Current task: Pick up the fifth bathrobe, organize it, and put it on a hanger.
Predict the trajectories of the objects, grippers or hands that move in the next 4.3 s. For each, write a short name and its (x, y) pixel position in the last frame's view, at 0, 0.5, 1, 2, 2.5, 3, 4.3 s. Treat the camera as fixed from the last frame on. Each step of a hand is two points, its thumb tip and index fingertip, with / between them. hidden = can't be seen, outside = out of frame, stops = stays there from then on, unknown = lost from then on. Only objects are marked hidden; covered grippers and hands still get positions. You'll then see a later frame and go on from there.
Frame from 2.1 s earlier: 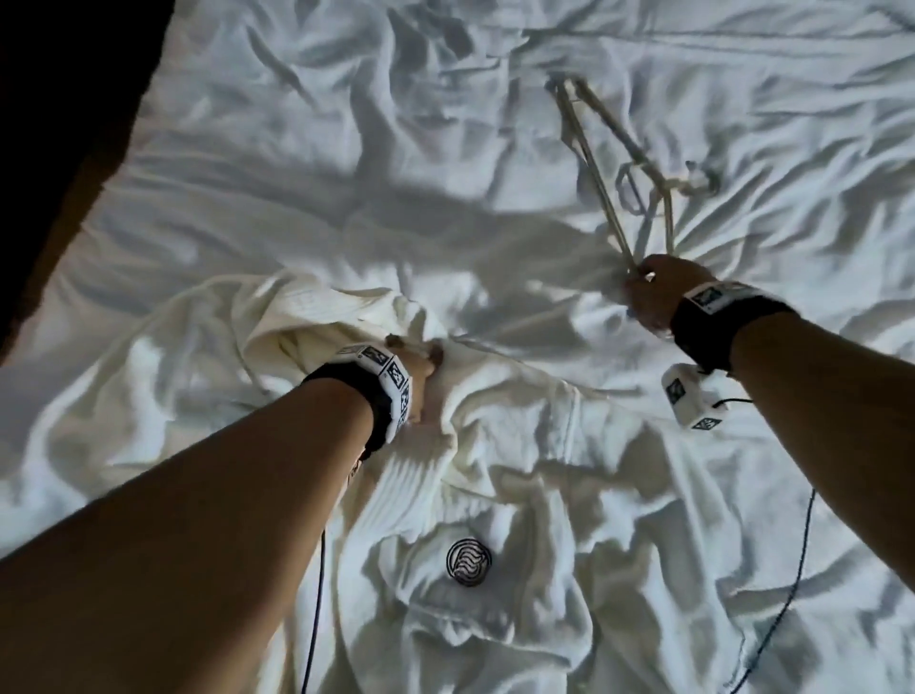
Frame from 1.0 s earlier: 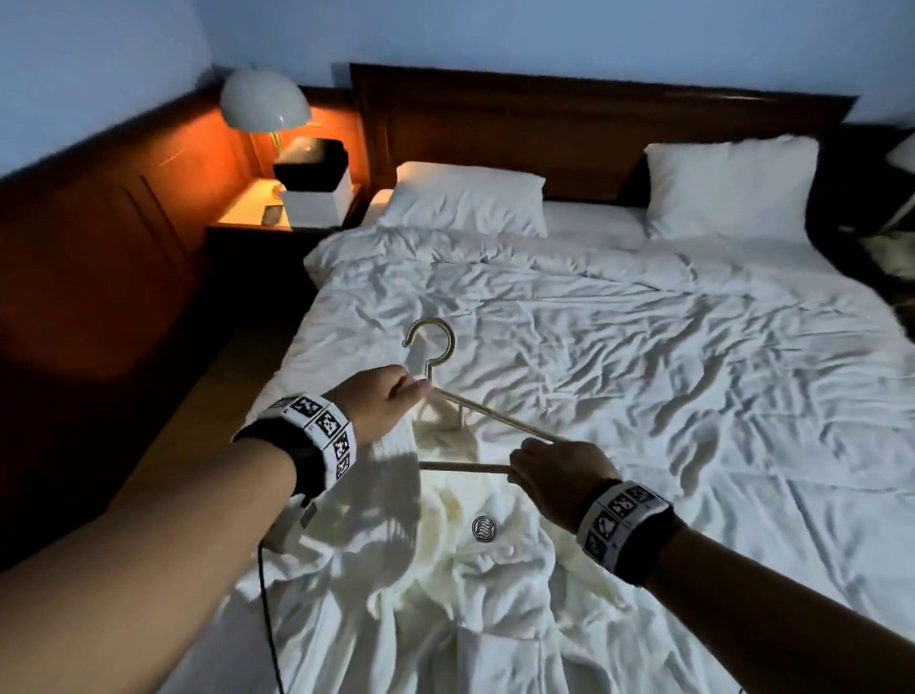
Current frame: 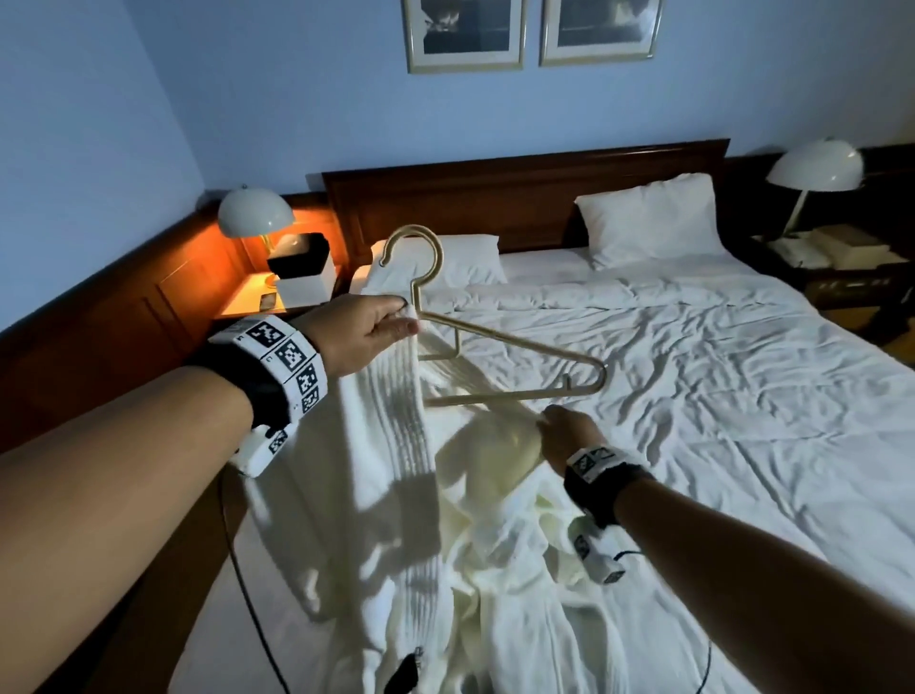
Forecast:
white bathrobe: (429, 515) (450, 495) (462, 487) (448, 490) (453, 482) (452, 486) (441, 454)
beige clothes hanger: (436, 358) (426, 356) (455, 347) (452, 370) (455, 365) (456, 367) (446, 365)
left hand: (422, 320)/(397, 329) (402, 335)/(386, 333) (436, 318)/(410, 335) (363, 306)/(401, 308) (420, 348)/(438, 338) (414, 337)/(422, 342) (447, 262)/(441, 277)
right hand: (543, 422)/(543, 425) (543, 362)/(555, 376) (500, 349)/(485, 308) (504, 371)/(481, 364) (503, 348)/(488, 350) (513, 367)/(486, 362) (452, 298)/(480, 282)

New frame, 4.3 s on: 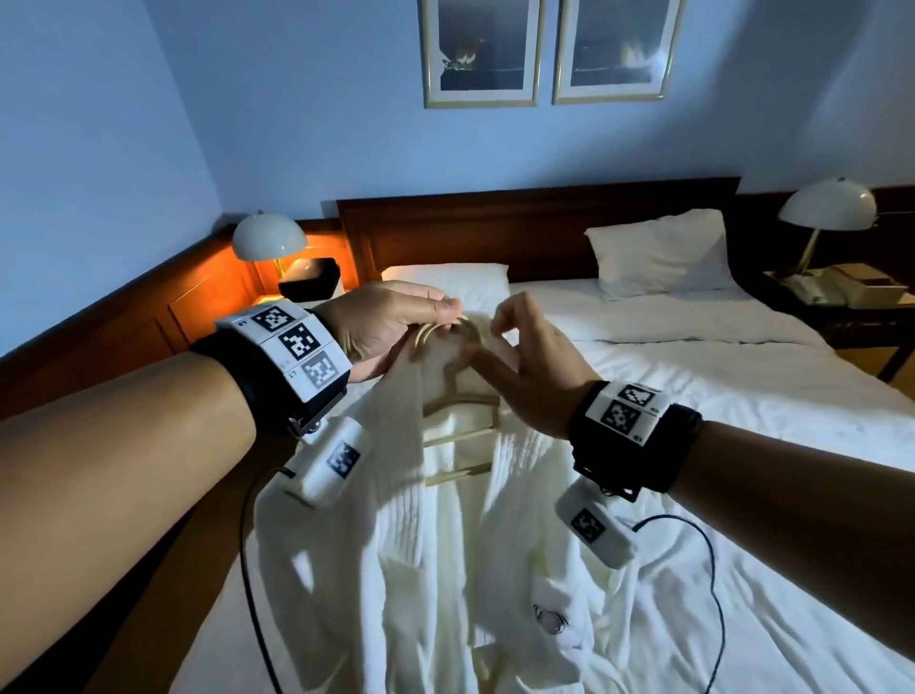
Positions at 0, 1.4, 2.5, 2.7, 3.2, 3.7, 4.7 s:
white bathrobe: (450, 522) (468, 530) (477, 565) (483, 575) (490, 570) (485, 568) (476, 570)
beige clothes hanger: (457, 422) (470, 428) (486, 460) (490, 472) (483, 444) (480, 444) (482, 453)
left hand: (462, 314)/(455, 329) (456, 357)/(435, 361) (491, 390)/(475, 392) (496, 404)/(466, 398) (477, 360)/(444, 397) (468, 353)/(450, 391) (481, 453)/(454, 384)
right hand: (467, 351)/(496, 334) (486, 351)/(489, 334) (474, 365)/(509, 395) (485, 375)/(490, 398) (511, 388)/(505, 334) (508, 395)/(472, 321) (503, 403)/(465, 357)

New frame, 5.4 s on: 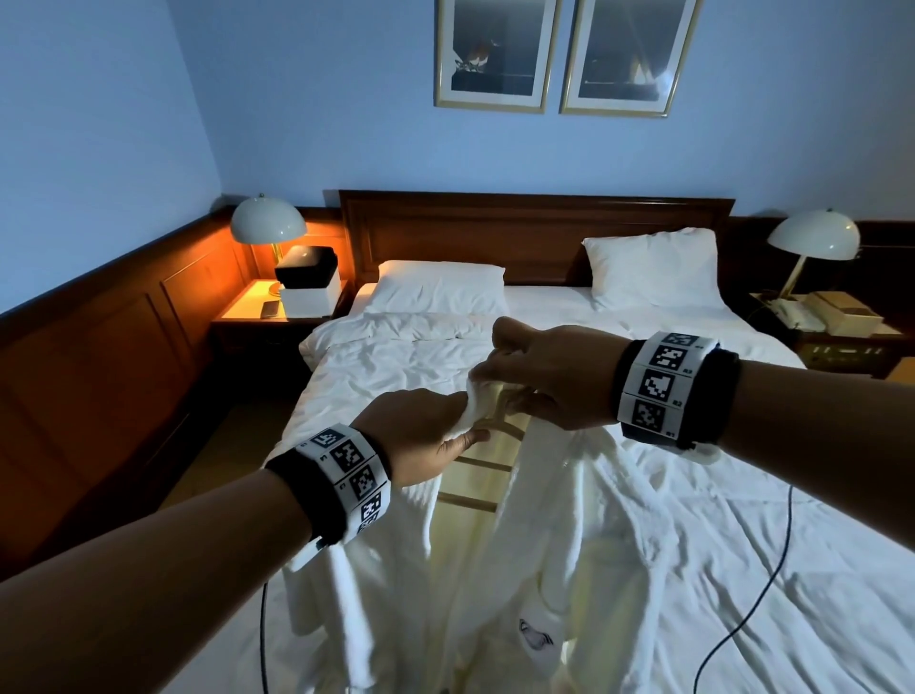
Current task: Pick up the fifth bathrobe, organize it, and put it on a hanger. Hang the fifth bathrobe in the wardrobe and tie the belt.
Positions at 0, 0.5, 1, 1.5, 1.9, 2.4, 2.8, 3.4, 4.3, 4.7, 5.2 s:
white bathrobe: (479, 551) (468, 569) (444, 549) (308, 498) (43, 380) hidden hidden hidden hidden hidden hidden
beige clothes hanger: (486, 446) (485, 450) (451, 408) (278, 338) outside hidden hidden hidden hidden hidden hidden
left hand: (483, 429)/(467, 399) (483, 434)/(471, 408) (433, 393)/(413, 377) (283, 324)/(256, 307) outside unknown
right hand: (514, 403)/(474, 373) (509, 410)/(486, 395) (464, 354)/(470, 294) (344, 332)/(356, 332) outside unknown

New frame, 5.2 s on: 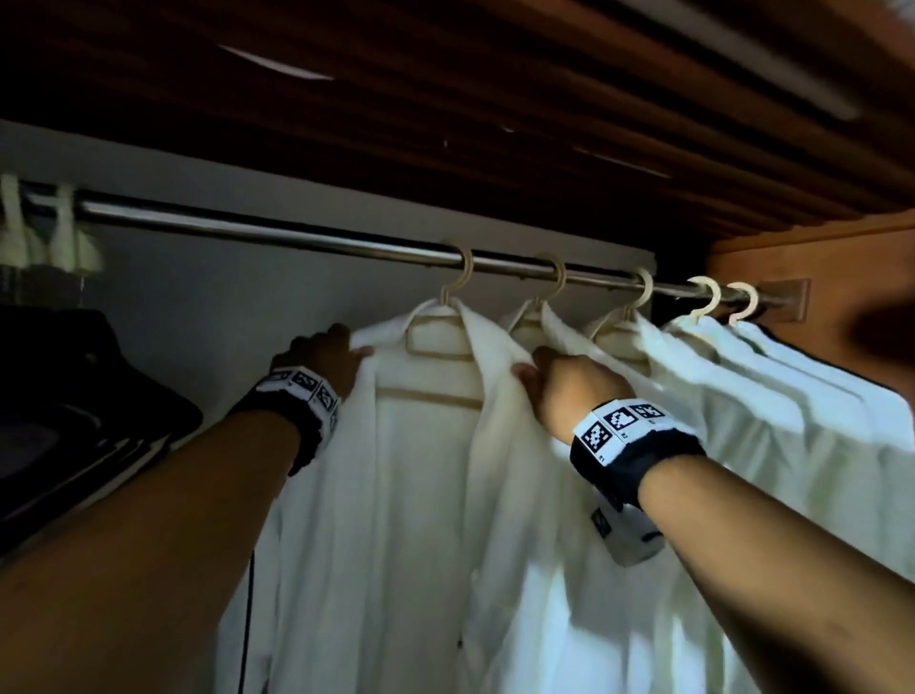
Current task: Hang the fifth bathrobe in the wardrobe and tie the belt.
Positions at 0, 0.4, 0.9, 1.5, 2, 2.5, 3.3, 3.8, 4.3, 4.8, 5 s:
white bathrobe: (415, 515) (424, 582) (422, 596) (431, 572) (435, 612) (464, 625) (464, 629) (422, 615) (452, 620) (435, 617) (438, 626)
left hand: (369, 344)/(340, 349) (330, 445)/(290, 401) outside (347, 630)/(325, 600) outside outside outside outside outside outside outside
right hand: (521, 361)/(535, 375) (552, 419)/(560, 358) outside/(467, 664) outside outside outside outside outside outside outside outside

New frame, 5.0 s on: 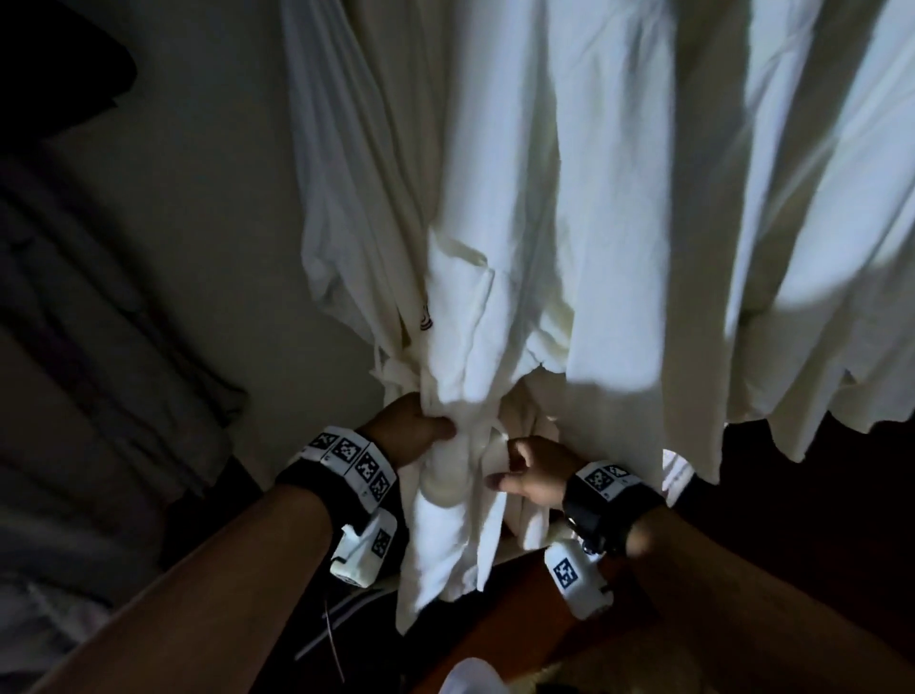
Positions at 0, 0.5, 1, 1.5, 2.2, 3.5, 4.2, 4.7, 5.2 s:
white bathrobe belt: (493, 458) (544, 451) (442, 517) (384, 550) (349, 601) (375, 539) (336, 540) (360, 522) (391, 504)
left hand: (461, 434)/(464, 407) (447, 408)/(440, 414) (414, 470)/(425, 460) (385, 572)/(392, 535) (328, 524)/(328, 502) (358, 506)/(352, 513) (315, 550)/(313, 549) (315, 523)/(315, 515) (353, 498)/(362, 498)
right hand: (484, 481)/(496, 465) (541, 438)/(526, 428) (459, 541)/(449, 525) (391, 554)/(434, 558) (357, 617)/(399, 603) (468, 644)/(478, 626) (396, 494)/(390, 465) (430, 570)/(429, 571) (407, 518)/(393, 518)

